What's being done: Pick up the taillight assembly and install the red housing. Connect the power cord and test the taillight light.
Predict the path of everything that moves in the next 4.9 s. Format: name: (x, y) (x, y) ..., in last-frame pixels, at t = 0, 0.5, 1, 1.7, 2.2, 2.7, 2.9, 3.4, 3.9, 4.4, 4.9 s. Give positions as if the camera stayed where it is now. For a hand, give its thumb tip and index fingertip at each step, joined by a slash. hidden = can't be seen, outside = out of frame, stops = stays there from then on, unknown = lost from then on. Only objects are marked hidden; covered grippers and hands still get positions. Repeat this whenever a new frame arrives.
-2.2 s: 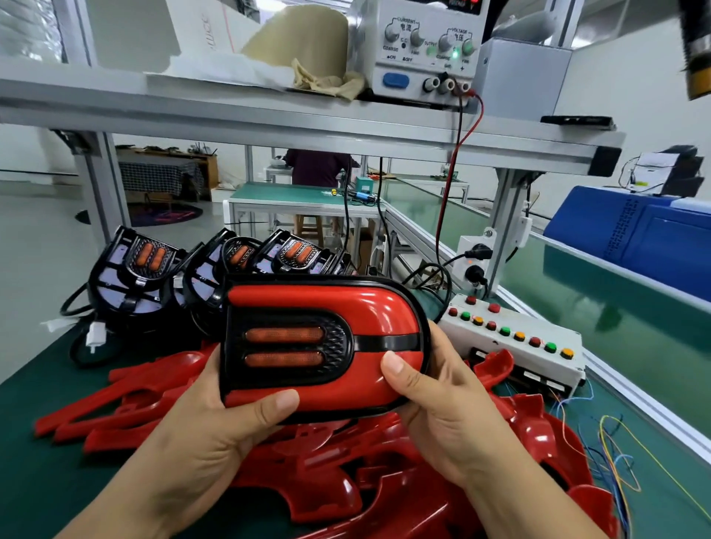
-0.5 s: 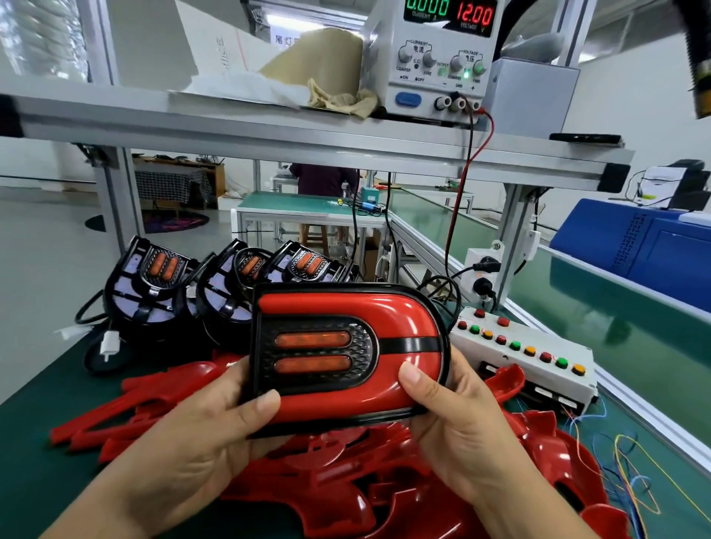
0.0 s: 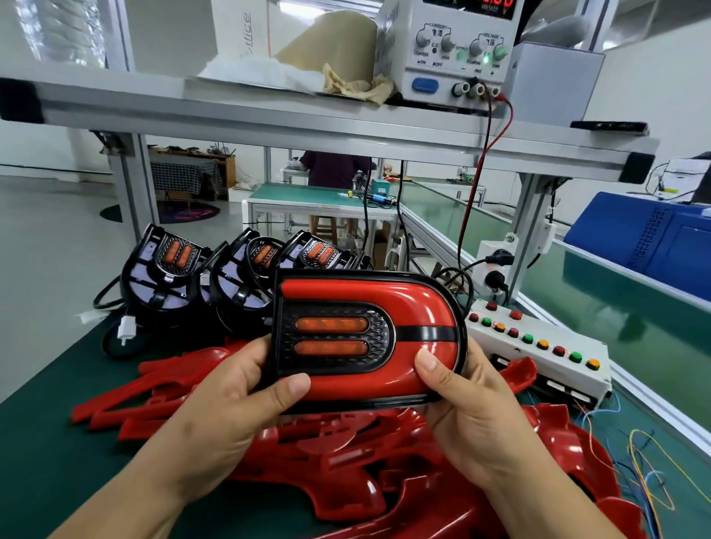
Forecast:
red and black taillight with cord: (367, 340) (370, 323) (420, 218) (306, 249) (238, 281) (333, 332) (362, 367) (397, 383) stops
white test connector with colored wires: hidden hidden hidden hidden hidden hidden outside outside outside outside (660, 231)
left hand: (314, 381)/(323, 335) (247, 320)/(313, 320) (358, 282)/(369, 288) (251, 261)/(283, 249) (189, 291)/(225, 287) (273, 305)/(303, 301) (302, 329)/(321, 323) (314, 278)/(312, 254) (490, 176)/(519, 164) (413, 301)/(430, 275) (419, 325)/(449, 305)
right hand: (410, 361)/(403, 321) (440, 319)/(401, 315) (529, 237)/(463, 228) (415, 271)/(410, 291) (386, 325)/(386, 326) (495, 229)/(511, 241) (577, 245)/(584, 259) (501, 318)/(504, 344) (535, 439)/(533, 425) outside/(655, 506) (592, 255)/(586, 261)

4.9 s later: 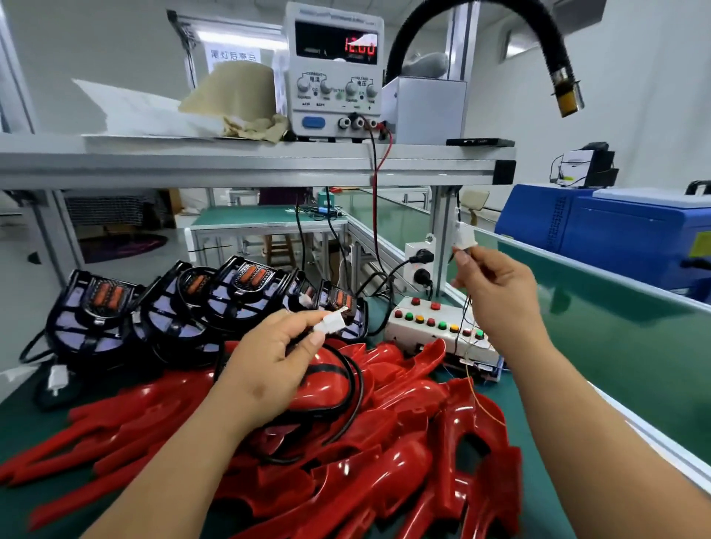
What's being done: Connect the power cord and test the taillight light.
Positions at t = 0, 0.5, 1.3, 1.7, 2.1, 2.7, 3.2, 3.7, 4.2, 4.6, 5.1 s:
red and black taillight with cord: (302, 383) (302, 383) (302, 383) (302, 383) (302, 383) (302, 383) (286, 377) (258, 342) (261, 351) stops
white test connector with colored wires: (464, 236) (327, 326) (333, 330) (334, 336) (332, 337) (334, 341) (347, 391) (370, 395) (359, 380) stops
left hand: (321, 331)/(343, 310) (304, 334)/(320, 323) (300, 335)/(316, 299) (302, 342)/(319, 326) (306, 341)/(323, 325) (312, 344)/(326, 327) (229, 347)/(225, 349) (195, 340)/(225, 349) (204, 347)/(223, 360) (204, 353)/(223, 371) (204, 350)/(224, 356)
right hand: (454, 253)/(448, 259) (336, 327)/(340, 337) (341, 331)/(343, 331) (340, 335)/(343, 339) (336, 335)/(339, 337) (340, 335)/(344, 346) (359, 385)/(381, 397) (380, 389)/(406, 391) (372, 339)/(385, 322) (367, 335)/(390, 313) (367, 339)/(390, 314)

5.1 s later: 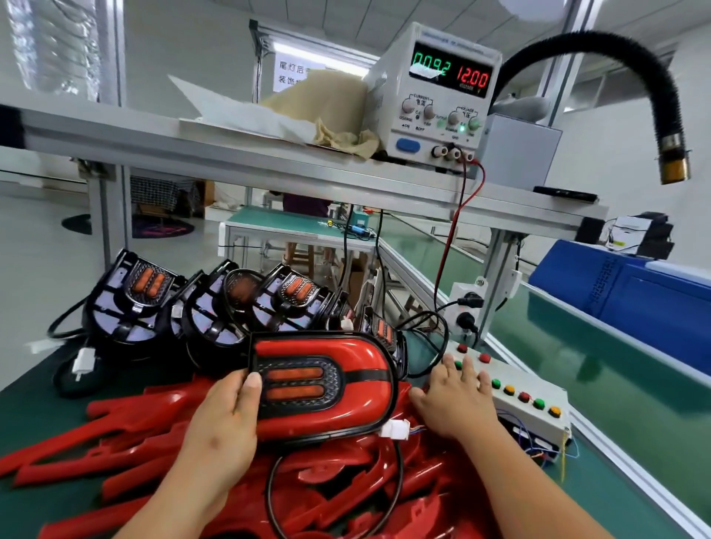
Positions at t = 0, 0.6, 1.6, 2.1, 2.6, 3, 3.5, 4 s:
right hand: (412, 382)/(436, 357) (407, 384)/(429, 361) (407, 383)/(427, 366) (433, 381)/(455, 363) (472, 400)/(520, 390) (469, 400)/(517, 391) (456, 394)/(467, 359) (452, 394)/(462, 361)

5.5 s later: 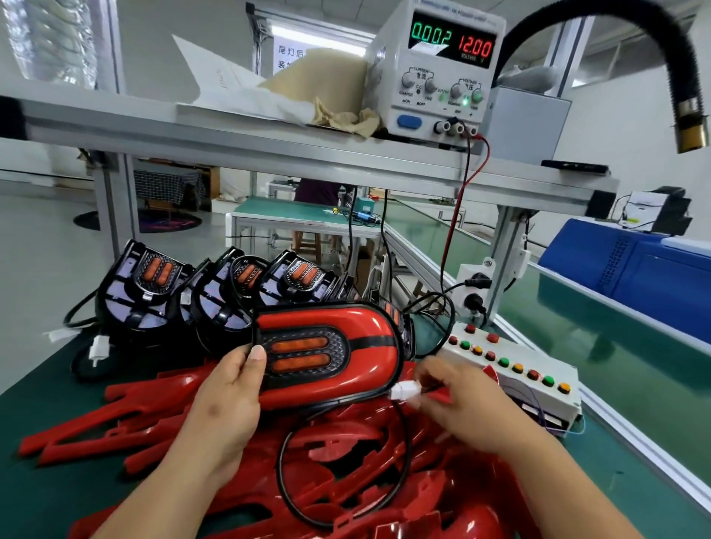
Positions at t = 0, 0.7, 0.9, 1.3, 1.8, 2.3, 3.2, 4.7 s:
red and black taillight with cord: (325, 356) (318, 335) (308, 330) (292, 319) (304, 300) (363, 348) (460, 174) outside
left hand: (258, 342)/(279, 341) (247, 327)/(272, 326) (238, 325)/(271, 326) (225, 326)/(255, 323) (242, 322)/(272, 321) (271, 320)/(292, 313) (318, 268)/(312, 278) outside
right hand: (405, 399)/(413, 388) (397, 404)/(387, 365) (395, 391)/(391, 358) (373, 447)/(370, 428) (394, 310)/(401, 289) (405, 302)/(406, 289) (537, 184)/(479, 179) outside

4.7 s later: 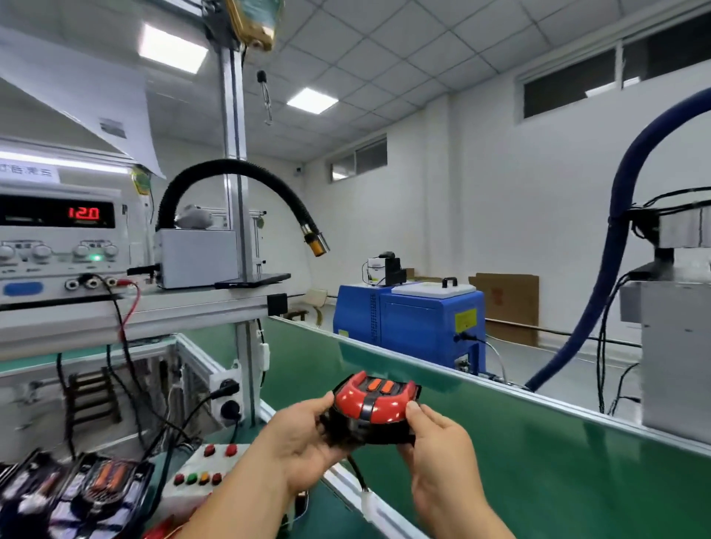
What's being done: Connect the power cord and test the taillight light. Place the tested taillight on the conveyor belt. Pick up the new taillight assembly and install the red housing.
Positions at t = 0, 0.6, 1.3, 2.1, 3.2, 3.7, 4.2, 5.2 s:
red and black taillight with cord: (373, 407) (358, 378) (500, 428) outside outside hidden hidden hidden
black taillight assembly with orange strips: (102, 495) (102, 495) (102, 495) (102, 495) (102, 495) (102, 495) (86, 489) outside
left hand: (334, 400)/(363, 411) (333, 381)/(347, 374) (441, 444)/(465, 420) outside outside outside outside outside
right hand: (403, 406)/(396, 402) (377, 396)/(364, 385) (534, 456)/(539, 424) outside (245, 497)/outside outside outside/(76, 532) outside

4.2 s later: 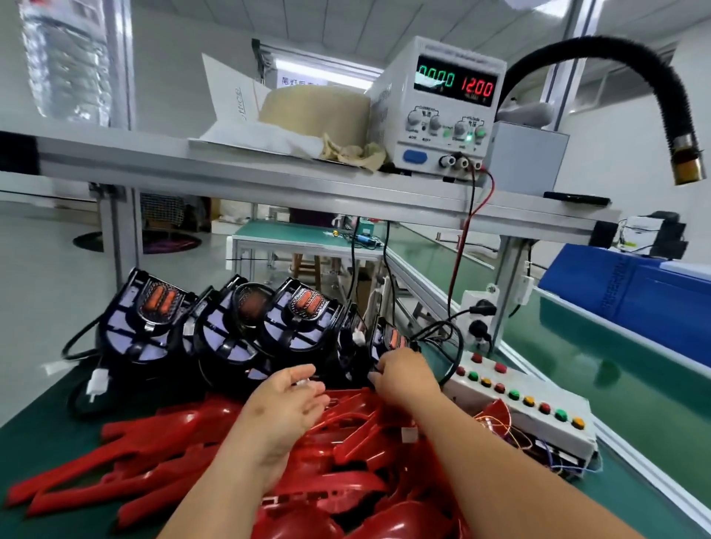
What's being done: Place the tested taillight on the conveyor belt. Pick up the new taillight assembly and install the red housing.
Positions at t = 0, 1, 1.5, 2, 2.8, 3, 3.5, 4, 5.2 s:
black taillight assembly with orange strips: (389, 345) (331, 379) (304, 389) (299, 382) (355, 398) (365, 401) (367, 406) (374, 410) (373, 398)
curved red housing piece: hidden outside outside outside (435, 451) (418, 453) (426, 459) (420, 463) (426, 452)
left hand: (315, 390)/(319, 373) (239, 340)/(327, 359) (250, 403)/(279, 369) (241, 377)/(283, 365) (314, 396)/(335, 371) (323, 401)/(342, 376) (331, 397)/(345, 378) (379, 490)/(357, 387) (376, 464)/(346, 366)
right hand: (368, 370)/(384, 373) (411, 459)/(406, 444) (448, 535)/(393, 524) (428, 506)/(421, 502) (481, 395)/(467, 411) (460, 396)/(452, 420) (471, 396)/(462, 414) (447, 407)/(448, 423) (449, 445)/(431, 428)

